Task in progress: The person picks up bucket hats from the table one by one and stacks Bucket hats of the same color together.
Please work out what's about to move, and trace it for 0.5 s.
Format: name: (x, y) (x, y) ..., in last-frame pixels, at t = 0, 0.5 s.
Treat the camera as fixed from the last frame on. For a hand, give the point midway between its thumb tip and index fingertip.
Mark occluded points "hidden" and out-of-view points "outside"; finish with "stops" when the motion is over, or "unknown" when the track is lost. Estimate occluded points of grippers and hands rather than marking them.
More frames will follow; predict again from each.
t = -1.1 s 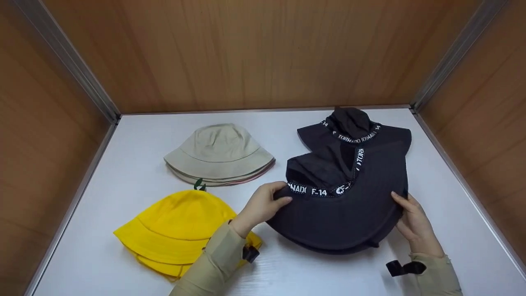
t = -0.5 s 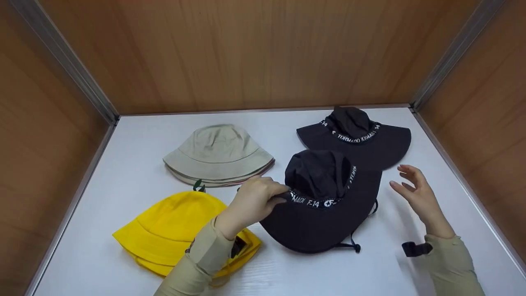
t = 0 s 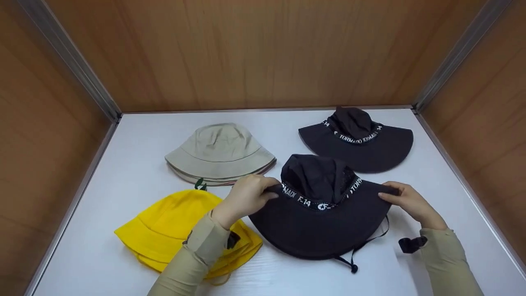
left hand: (276, 192) (265, 184)

